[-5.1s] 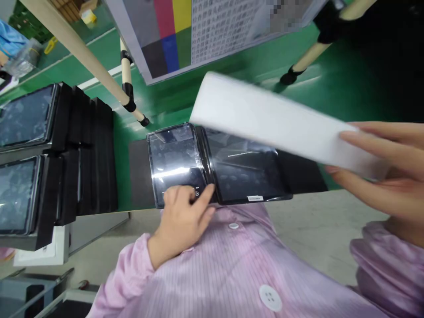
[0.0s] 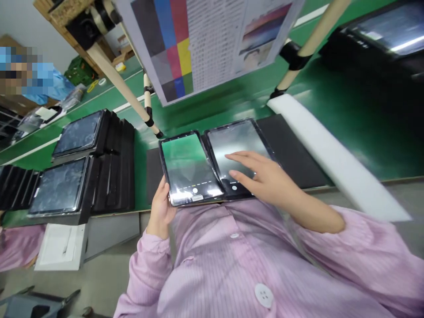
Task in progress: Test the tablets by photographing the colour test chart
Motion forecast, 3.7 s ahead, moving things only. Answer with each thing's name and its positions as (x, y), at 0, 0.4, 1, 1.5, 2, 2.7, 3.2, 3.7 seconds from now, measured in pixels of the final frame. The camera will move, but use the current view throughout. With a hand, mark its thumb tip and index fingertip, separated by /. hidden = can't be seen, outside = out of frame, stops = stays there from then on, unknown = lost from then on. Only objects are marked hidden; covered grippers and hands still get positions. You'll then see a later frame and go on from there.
black tablet: (189, 169) (191, 156) (198, 153) (197, 128) (201, 114) (198, 110) (198, 110) (203, 110)
left hand: (171, 182)/(169, 173) (168, 191)/(163, 175) (172, 196)/(165, 178) (171, 178)/(164, 160) (220, 173)/(163, 153) (220, 174)/(163, 155) (218, 174)/(163, 156) (221, 180)/(164, 162)
right hand: (231, 170)/(224, 158) (247, 172)/(234, 150) (253, 171)/(246, 152) (270, 135)/(235, 131) (279, 120)/(236, 127) (280, 123)/(237, 129) (279, 126)/(236, 129) (287, 134)/(240, 136)

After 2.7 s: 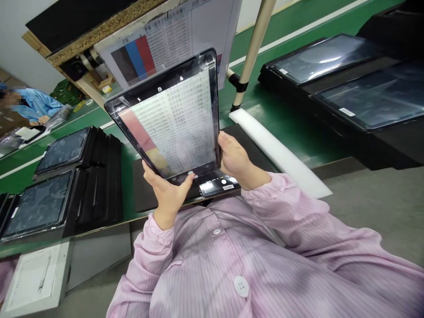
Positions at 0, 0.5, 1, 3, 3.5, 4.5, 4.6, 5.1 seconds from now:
black tablet: (170, 124) (169, 124) (172, 124) (154, 171) (168, 172) (162, 179) stops
black tablet: (217, 183) (217, 183) (217, 183) (217, 183) (217, 183) (221, 157) (222, 157) (181, 131)
left hand: (192, 173)/(144, 160) (192, 174)/(144, 161) (194, 179)/(144, 166) (136, 185)/(137, 175) (143, 184)/(141, 176) (200, 172)/(184, 165) (196, 172)/(181, 165) (186, 176)/(140, 154)
right hand: (219, 130)/(199, 136) (219, 132)/(199, 137) (223, 137)/(202, 142) (170, 150)/(161, 121) (192, 146)/(192, 120) (230, 144)/(224, 141) (228, 146)/(232, 134) (218, 141)/(225, 98)

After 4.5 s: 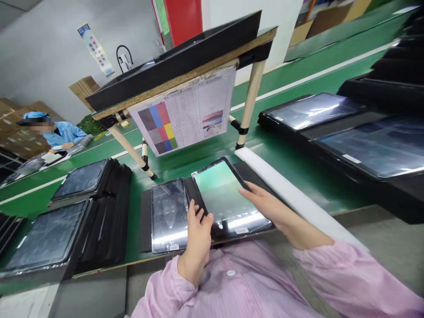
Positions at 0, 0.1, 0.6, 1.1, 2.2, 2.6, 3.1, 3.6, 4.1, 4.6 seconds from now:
black tablet: (229, 198) (230, 198) (192, 178) (186, 176) (189, 183) (216, 189) (228, 201) stops
left hand: (209, 211)/(192, 201) (204, 211)/(189, 200) (195, 219)/(152, 191) (202, 220)/(152, 204) (159, 211)/(157, 193) (181, 209)/(178, 194) (197, 220)/(187, 200) (165, 218)/(165, 209) (173, 225)/(173, 215) (176, 222)/(174, 208)
right hand: (237, 184)/(231, 179) (235, 187)/(239, 173) (225, 190)/(229, 148) (232, 175)/(206, 176) (245, 181)/(218, 152) (248, 170)/(234, 139) (240, 177)/(229, 168) (237, 197)/(225, 191) (248, 199)/(237, 198) (254, 240)/(246, 203)

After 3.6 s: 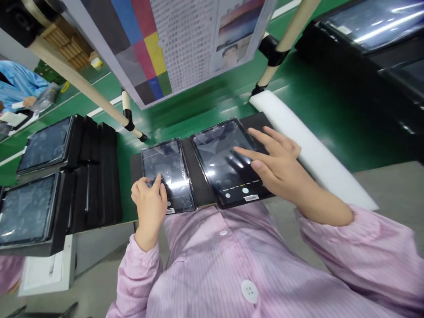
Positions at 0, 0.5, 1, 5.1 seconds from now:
black foam tray holding two tablets: (36, 173) (36, 173) (36, 173) (55, 170)
left hand: (159, 185)/(159, 175) (168, 192)/(168, 181) (172, 188)/(169, 173) outside/(22, 229)
right hand: (252, 159)/(233, 152) (264, 160)/(246, 159) (259, 202)/(257, 164) (170, 181)/(169, 177)

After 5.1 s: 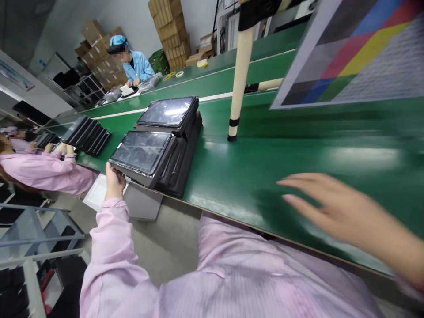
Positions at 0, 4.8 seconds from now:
black foam tray holding two tablets: (156, 131) (353, 191)
left hand: (108, 162)/(120, 160) (173, 155)/(169, 146)
right hand: (282, 192)/(273, 186) outside

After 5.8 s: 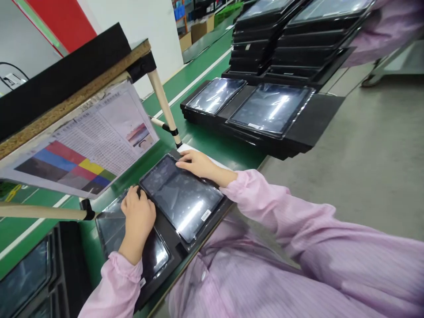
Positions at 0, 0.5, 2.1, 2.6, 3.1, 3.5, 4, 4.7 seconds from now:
white foam strip: (209, 159) (209, 159) hidden hidden hidden (244, 167) (240, 165) (197, 165)
left hand: (147, 197)/(144, 190) (129, 224)/(129, 207) (114, 313)/(102, 286) (141, 304)/(141, 274) (122, 313)/(120, 281) (200, 234)/(199, 215) (181, 256)/(182, 233) (156, 280)/(143, 260)
right hand: (177, 165)/(178, 164) (196, 163)/(192, 161) unknown

